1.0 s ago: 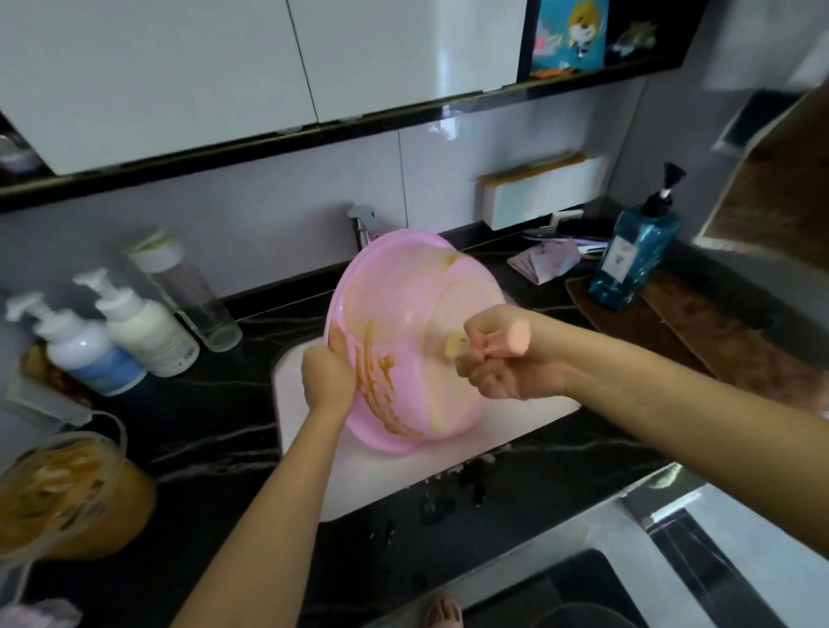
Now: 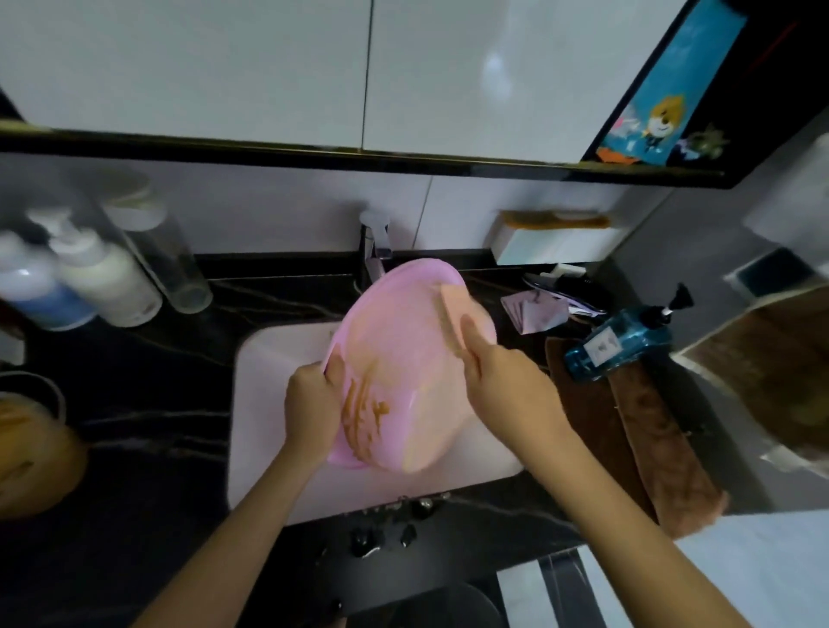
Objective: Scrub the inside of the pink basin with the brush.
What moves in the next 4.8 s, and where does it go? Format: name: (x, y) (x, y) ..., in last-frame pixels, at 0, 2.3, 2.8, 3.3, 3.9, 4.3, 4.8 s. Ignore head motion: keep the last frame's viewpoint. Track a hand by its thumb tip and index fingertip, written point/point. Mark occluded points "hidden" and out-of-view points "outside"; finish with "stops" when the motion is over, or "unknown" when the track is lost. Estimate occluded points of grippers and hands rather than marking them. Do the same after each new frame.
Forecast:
pink plastic basin: (407, 365) (468, 397) (462, 380) (458, 377) (442, 377) (439, 372) (433, 371)
peach scrub brush: (466, 337) (509, 345) (541, 347) (496, 394) (473, 401) (467, 391) (499, 363)
left hand: (336, 353)/(337, 397) (441, 376)/(440, 400) (415, 351)/(411, 385) (412, 344)/(409, 383) (390, 338)/(384, 379) (383, 326)/(378, 368) (372, 322)/(370, 366)
right hand: (467, 345)/(464, 303) (504, 350)/(502, 329) (539, 344)/(530, 321) (511, 414)/(495, 363) (487, 418)/(470, 370) (474, 413)/(474, 368) (492, 376)/(506, 339)

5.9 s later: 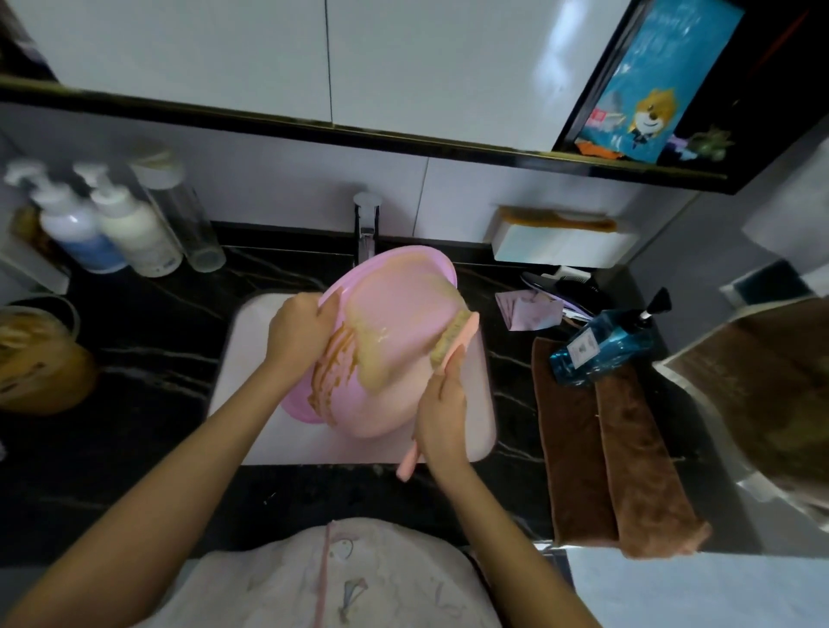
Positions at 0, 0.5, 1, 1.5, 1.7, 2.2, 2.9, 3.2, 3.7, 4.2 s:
pink plastic basin: (382, 342) (389, 346) (384, 342) (380, 342) (375, 341) (360, 339) (374, 349) (376, 345) (374, 339) (370, 340)
peach scrub brush: (446, 369) (450, 366) (404, 385) (440, 355) (421, 334) (450, 322) (444, 326) (452, 323) (466, 344) (418, 353)
left hand: (333, 289)/(322, 328) (335, 293)/(327, 331) (325, 288)/(318, 326) (333, 296)/(328, 326) (323, 311)/(328, 314) (276, 357)/(282, 376) (345, 297)/(337, 323) (344, 288)/(340, 314) (336, 286)/(334, 312) (330, 283)/(323, 318)
right hand: (436, 367)/(457, 337) (442, 362)/(474, 343) (392, 391)/(430, 352) (429, 360)/(460, 328) (413, 349)/(431, 298) (442, 329)/(445, 291) (433, 320)/(435, 289) (448, 330)/(455, 296) (462, 353)/(470, 314) (423, 376)/(423, 331)

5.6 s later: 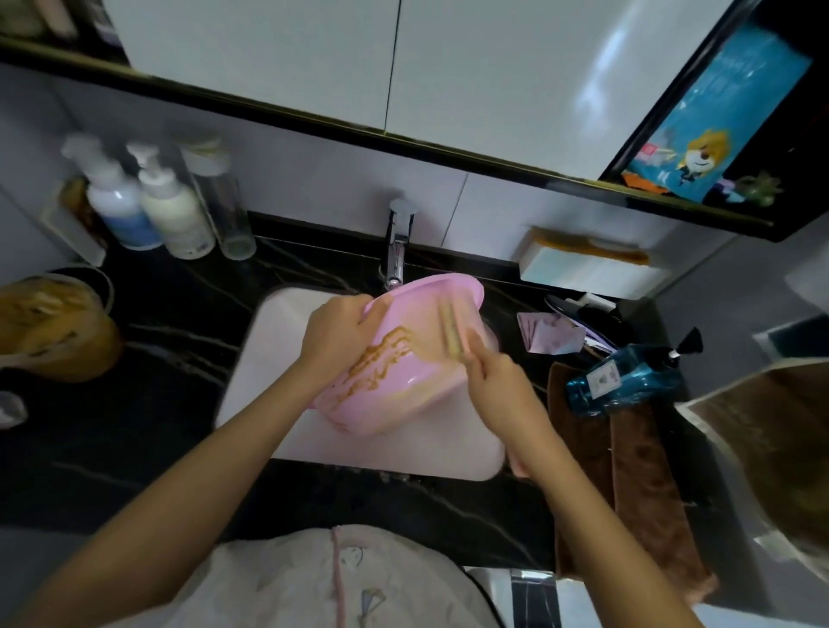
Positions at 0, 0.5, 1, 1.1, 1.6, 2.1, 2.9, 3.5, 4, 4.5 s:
pink plastic basin: (402, 352) (416, 371) (415, 363) (415, 369) (413, 359) (409, 353) (403, 344) (405, 341) (397, 344) (407, 355)
peach scrub brush: (475, 352) (459, 352) (441, 351) (473, 332) (507, 360) (452, 345) (479, 369) (400, 387) (433, 338) (487, 345)
left hand: (386, 293)/(368, 324) (411, 316)/(396, 346) (401, 315)/(397, 342) (406, 321)/(402, 351) (389, 303)/(386, 336) (384, 292)/(376, 327) (382, 273)/(369, 311) (382, 268)/(373, 304) (358, 295)/(358, 299) (375, 324)/(362, 347)

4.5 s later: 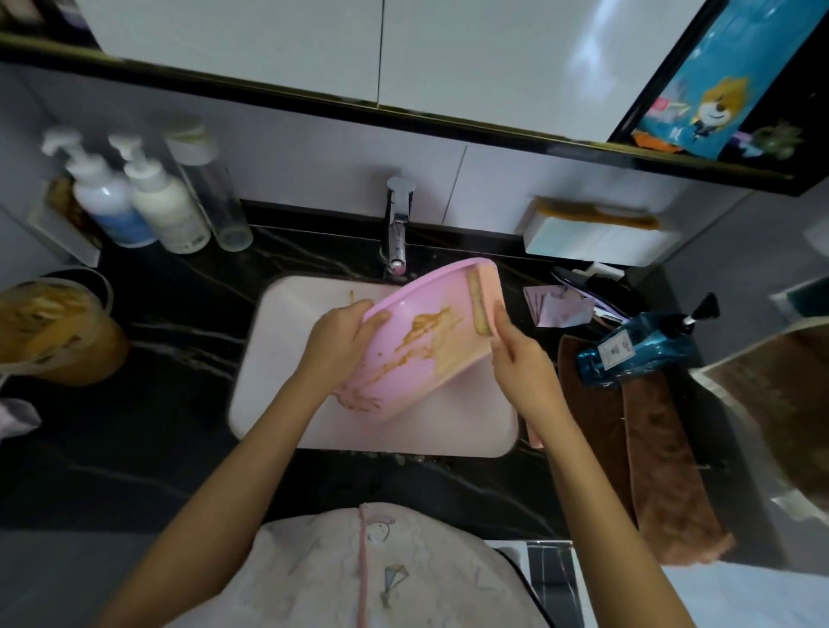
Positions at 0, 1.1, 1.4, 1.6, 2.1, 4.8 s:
pink plastic basin: (417, 339) (426, 340) (423, 340) (421, 337) (420, 349) (428, 366)
peach scrub brush: (499, 324) (500, 333) (513, 343) (509, 349) (484, 330) (486, 341)
left hand: (382, 309)/(371, 334) (396, 297)/(386, 328) (395, 295)/(393, 320) (397, 289)/(389, 320) (415, 282)/(400, 314) (425, 308)/(415, 333)
right hand: (495, 337)/(502, 297) (498, 347)/(504, 308) (510, 353)/(516, 318) (507, 365)/(510, 326) (476, 342)/(478, 298) (472, 341)/(485, 318)

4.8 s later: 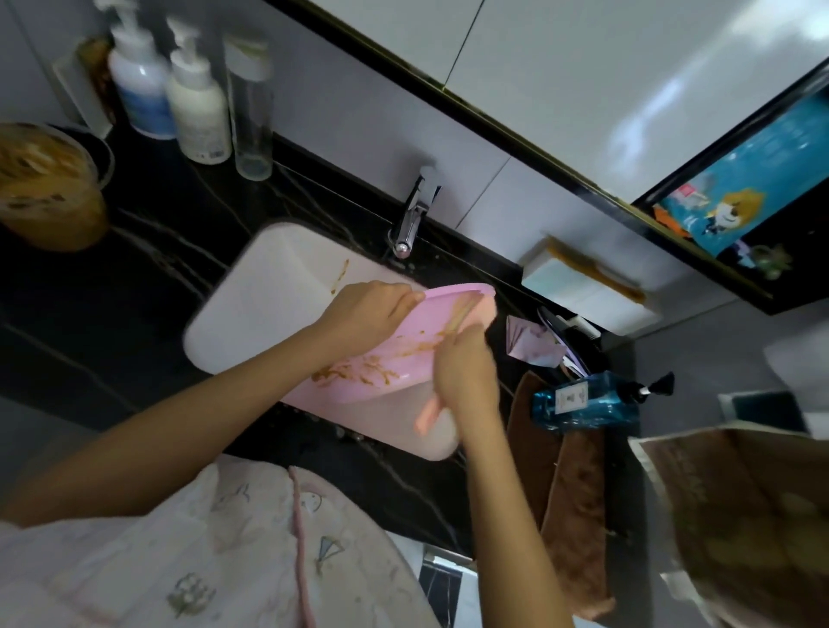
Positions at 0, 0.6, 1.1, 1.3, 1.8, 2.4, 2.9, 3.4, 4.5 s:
pink plastic basin: (402, 344) (399, 338) (394, 319) (396, 322) (383, 305) (385, 306) (386, 308) (399, 329) (399, 323)
peach scrub brush: (461, 342) (472, 339) (416, 348) (460, 343) (413, 327) (427, 346) (455, 311) (467, 346) (483, 342)
left hand: (418, 289)/(400, 310) (406, 279)/(392, 301) (396, 244)/(381, 268) (402, 248)/(385, 272) (383, 224)/(363, 256) (383, 225)/(366, 257) (317, 269)/(305, 287) (366, 283)/(348, 309) (383, 265)/(362, 289)
right hand: (450, 337)/(468, 321) (463, 334)/(490, 319) (405, 357)/(442, 321) (452, 337)/(487, 317) (400, 346)/(435, 308) (415, 349)/(461, 321) (446, 314)/(470, 280) (458, 346)/(471, 319) (479, 340)/(495, 320)

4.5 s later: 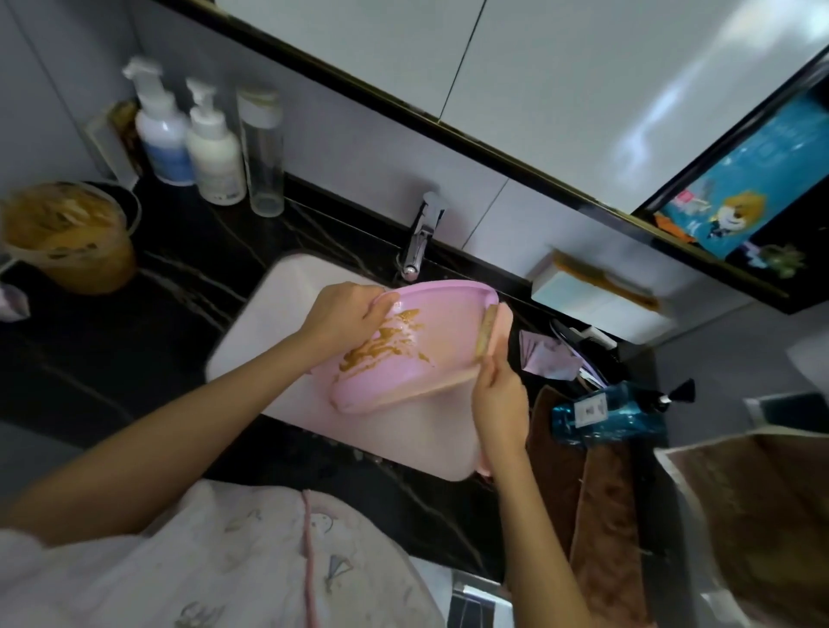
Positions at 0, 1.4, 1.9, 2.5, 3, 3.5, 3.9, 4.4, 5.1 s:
pink plastic basin: (409, 346) (396, 329) (401, 338) (402, 341) (401, 337) (399, 327) (397, 324) (400, 329) (384, 338)
peach scrub brush: (494, 360) (479, 362) (476, 345) (445, 351) (429, 340) (382, 376) (405, 365) (411, 345) (473, 340)
left hand: (391, 291)/(372, 316) (382, 259)/(359, 290) (396, 274)/(376, 306) (389, 279)/(371, 307) (391, 270)/(369, 301) (383, 257)/(360, 288) (385, 250)/(362, 283) (317, 306)/(325, 314) (368, 280)/(357, 308)
right hand: (489, 358)/(504, 338) (471, 361)/(490, 334) (472, 336)/(487, 311) (438, 365)/(461, 323) (420, 356)/(442, 315) (378, 401)/(398, 355) (397, 386)/(424, 344) (407, 369)/(438, 325) (470, 339)/(479, 307)

